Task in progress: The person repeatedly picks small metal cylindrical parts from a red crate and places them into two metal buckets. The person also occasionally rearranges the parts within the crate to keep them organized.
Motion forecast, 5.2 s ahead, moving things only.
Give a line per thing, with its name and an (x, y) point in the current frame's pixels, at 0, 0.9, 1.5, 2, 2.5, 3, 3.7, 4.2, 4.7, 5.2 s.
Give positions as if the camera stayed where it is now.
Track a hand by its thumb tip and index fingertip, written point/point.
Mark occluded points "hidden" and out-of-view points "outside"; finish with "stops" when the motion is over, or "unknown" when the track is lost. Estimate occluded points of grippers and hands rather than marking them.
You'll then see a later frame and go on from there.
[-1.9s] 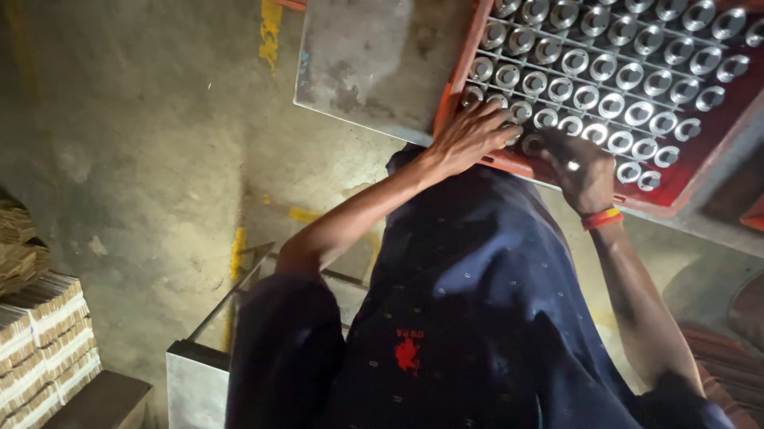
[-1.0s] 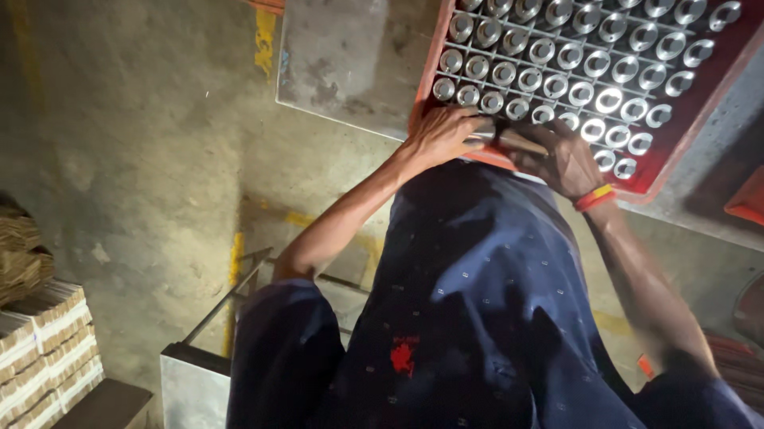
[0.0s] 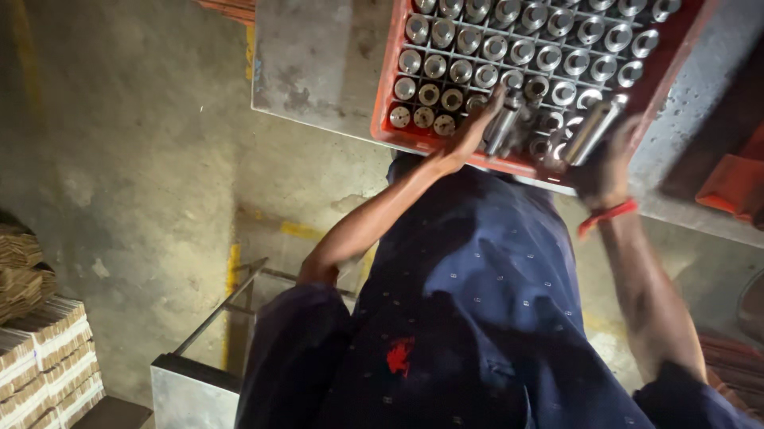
steel cylinder: hidden (546, 145) (546, 151) (544, 151) (522, 141) (522, 141) hidden hidden hidden hidden
steel cylinder: hidden (573, 153) (593, 158) (566, 151) (551, 147) (551, 147) hidden hidden hidden hidden
steel cylinder: hidden hidden hidden hidden (666, 144) (567, 142) hidden hidden hidden hidden
steel cylinder: hidden hidden hidden hidden hidden hidden hidden (443, 94) (431, 95) (424, 94)
steel cylinder: hidden hidden hidden hidden hidden hidden hidden (460, 98) (505, 102) (455, 107)
left hand: (513, 125)/(514, 109) (542, 149)/(547, 137) (533, 157)/(533, 139) (525, 161)/(533, 139) (512, 135)/(515, 119) (426, 185)/(425, 175) (420, 150)/(411, 129) (444, 103)/(433, 83) (411, 77)/(425, 68) (437, 145)/(436, 98)
right hand: (596, 123)/(589, 112) (551, 156)/(557, 145) (576, 165)/(586, 139) (583, 171)/(568, 152) (685, 131)/(665, 109) (580, 169)/(575, 146) (518, 120)/(521, 86) (452, 109)/(450, 93) (530, 78)/(522, 70) (452, 126)/(452, 97)

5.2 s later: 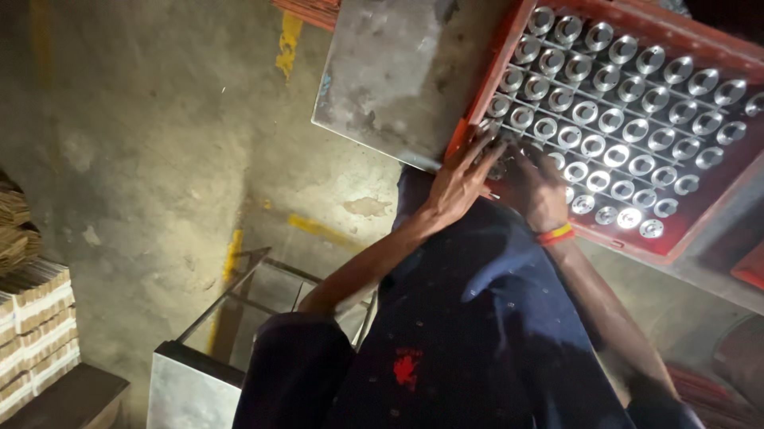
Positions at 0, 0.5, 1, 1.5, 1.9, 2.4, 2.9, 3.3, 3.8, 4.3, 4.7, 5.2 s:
steel cylinder: hidden (501, 102) (512, 124) (507, 112) hidden hidden hidden hidden hidden hidden hidden hidden
steel cylinder: hidden (530, 115) (558, 145) (543, 121) hidden hidden hidden hidden hidden hidden hidden hidden
steel cylinder: hidden hidden hidden hidden hidden (545, 83) (549, 96) (567, 81) hidden hidden hidden hidden
steel cylinder: hidden hidden hidden hidden hidden hidden hidden hidden (528, 38) (526, 72) (532, 43) hidden
steel cylinder: hidden hidden hidden hidden hidden hidden hidden hidden (564, 50) (616, 76) (575, 69) hidden
left hand: (489, 184)/(501, 141) (503, 106)/(503, 82) (515, 105)/(511, 91) (498, 138)/(515, 109) (508, 99)/(529, 73) (523, 64)/(512, 38) (512, 106)/(517, 74) (515, 66)/(528, 39) (535, 22)/outside (533, 38)/(539, 17) (524, 64)/(552, 34) (551, 0)/outside
right hand: (513, 172)/(520, 145) (518, 116)/(519, 105) (574, 121)/(580, 105) (544, 129)/(550, 103) (540, 99)/(547, 80) (542, 87)/(551, 74) (548, 101)/(566, 77) (559, 84)/(566, 69) (546, 41)/(553, 30) (636, 53)/(625, 47) (571, 69)/(573, 49) (572, 6)/outside

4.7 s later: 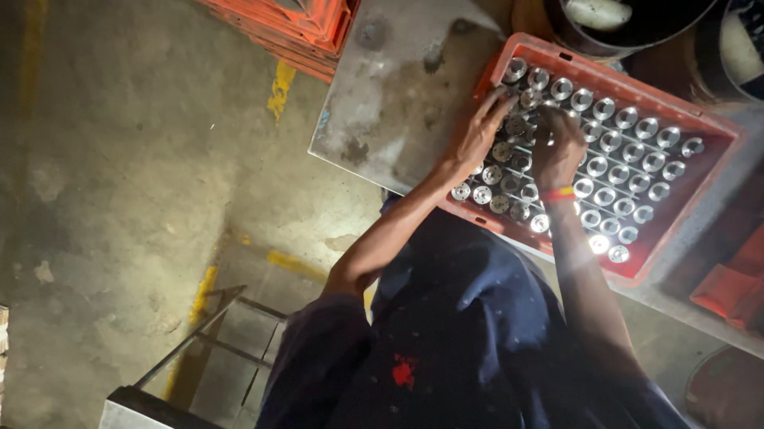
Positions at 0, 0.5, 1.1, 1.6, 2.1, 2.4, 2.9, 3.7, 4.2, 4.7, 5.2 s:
steel cylinder: hidden (518, 71) (516, 109) (511, 87) hidden hidden hidden hidden hidden hidden hidden
steel cylinder: hidden (552, 80) (574, 113) (562, 109) hidden hidden hidden hidden hidden hidden hidden
steel cylinder: hidden hidden hidden hidden hidden (597, 101) (623, 111) hidden hidden hidden hidden
steel cylinder: hidden hidden hidden hidden hidden hidden hidden (537, 107) (538, 120) (525, 129) hidden
steel cylinder: hidden hidden hidden hidden hidden hidden hidden (578, 122) (617, 142) (578, 150) hidden
left hand: (499, 114)/(522, 91) (520, 65)/(523, 41) (525, 70)/(526, 53) (502, 110)/(526, 76) (509, 73)/(538, 38) (553, 87)/(555, 61) (560, 69)/(549, 60) (544, 115)/(535, 93) (547, 90)/(546, 82) (524, 135)/(539, 113) (534, 128)/(527, 113)
right hand: (540, 119)/(541, 103) (538, 69)/(543, 46) (590, 94)/(590, 75) (554, 112)/(564, 94) (582, 101)/(594, 80) (572, 90)/(587, 76) (677, 102)/(663, 87) (556, 120)/(567, 110) (604, 135)/(612, 127) (559, 153)/(570, 134) (621, 151)/(615, 142)

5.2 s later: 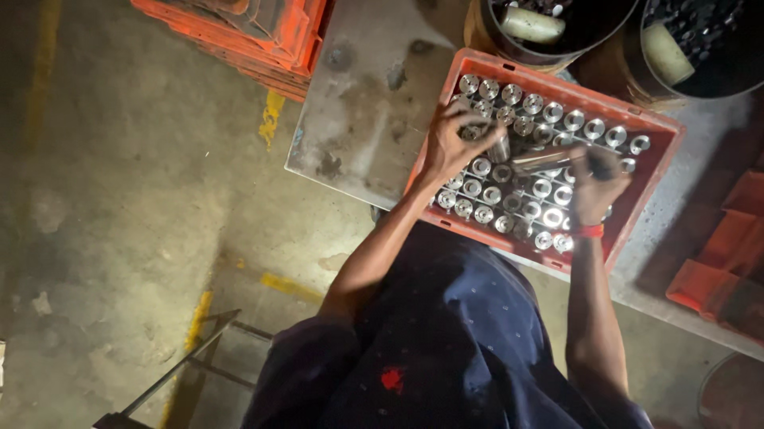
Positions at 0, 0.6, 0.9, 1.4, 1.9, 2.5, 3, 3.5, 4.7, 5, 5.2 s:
steel cylinder: (497, 144) (482, 163) hidden hidden hidden hidden hidden hidden hidden hidden hidden
steel cylinder: (543, 161) (528, 177) hidden hidden hidden hidden hidden hidden hidden hidden hidden
steel cylinder: hidden hidden (482, 163) (472, 177) hidden hidden hidden hidden hidden hidden hidden
steel cylinder: hidden hidden (513, 173) (529, 195) hidden hidden hidden hidden hidden hidden hidden
steel cylinder: hidden hidden hidden hidden (470, 187) (468, 188) (486, 172) hidden hidden hidden hidden
steel cylinder: hidden hidden hidden hidden (502, 198) (521, 212) (542, 195) hidden hidden hidden hidden
steel cylinder: hidden hidden hidden hidden hidden hidden hidden hidden (533, 125) (540, 125) (537, 142)
steel cylinder: hidden hidden hidden hidden hidden hidden hidden hidden (573, 133) (585, 143) (589, 156)
left hand: (495, 138)/(488, 124) (476, 172)/(489, 152) (492, 169)/(482, 156) (482, 178)/(481, 157) (474, 194)/(468, 181) (479, 195)/(473, 173) (489, 176)/(495, 166) (559, 103)/(547, 83) (538, 133)/(530, 112) (552, 121)/(538, 115) (551, 121)/(537, 120)
right hand: (576, 154)/(572, 147) (517, 175)/(525, 159) (499, 176)/(504, 168) (519, 188)/(528, 177) (490, 203)/(495, 189) (509, 205)/(518, 192) (535, 186)/(540, 175) (558, 108)/(572, 100) (546, 132)/(582, 116) (609, 134)/(635, 121) (580, 145)/(592, 133)

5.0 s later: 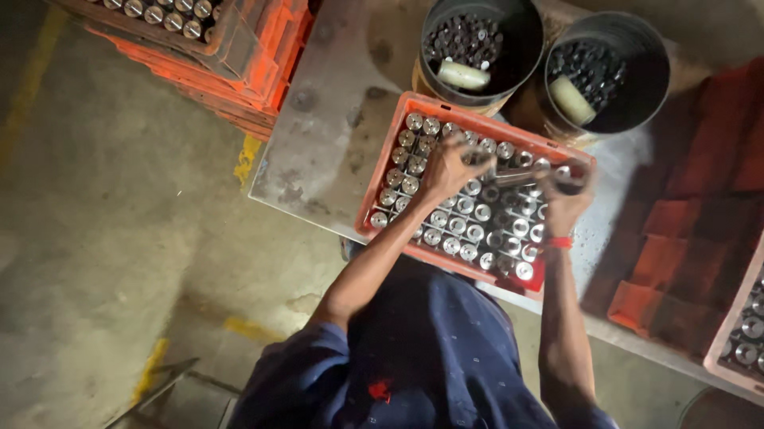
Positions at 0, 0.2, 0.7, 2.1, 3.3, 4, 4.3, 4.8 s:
steel cylinder: (483, 163) (481, 178) (470, 173) hidden hidden hidden hidden hidden
steel cylinder: (521, 178) (526, 190) (508, 201) hidden hidden hidden hidden hidden
left hand: (493, 160)/(482, 155) (491, 159)/(481, 160) (461, 181)/(486, 159) (465, 204)/(469, 189) (459, 241)/(454, 225) (459, 238)/(456, 226) (449, 246)/(461, 232) (514, 172)/(516, 150)
right hand: (538, 169)/(560, 159) (517, 180)/(528, 171) (502, 200)/(505, 186) (497, 220)/(500, 206) (483, 244)/(500, 235) (488, 251)/(500, 234) (490, 253)/(491, 233) (541, 178)/(545, 169)

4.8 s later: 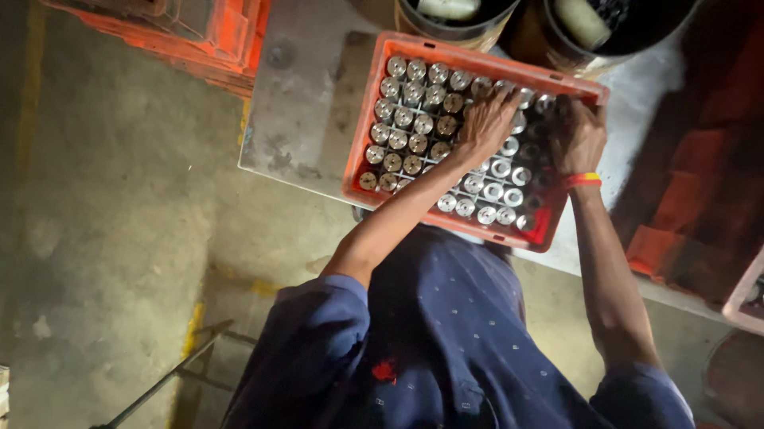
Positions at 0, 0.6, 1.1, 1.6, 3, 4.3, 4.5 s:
steel cylinder: (563, 110) (565, 106) (549, 122) hidden hidden hidden hidden
steel cylinder: hidden hidden hidden hidden hidden (539, 152) (557, 162)
left hand: (522, 110)/(523, 83) (530, 88)/(512, 78) (515, 117)/(521, 91) (526, 150)/(525, 125) (503, 117)/(525, 84) (513, 141)/(509, 129) (521, 146)/(512, 132)
right hand: (552, 113)/(556, 102) (581, 99)/(590, 90) (548, 130)/(565, 109) (552, 153)/(558, 137) (566, 177)/(563, 168) (528, 151)/(533, 144) (575, 157)/(582, 156)

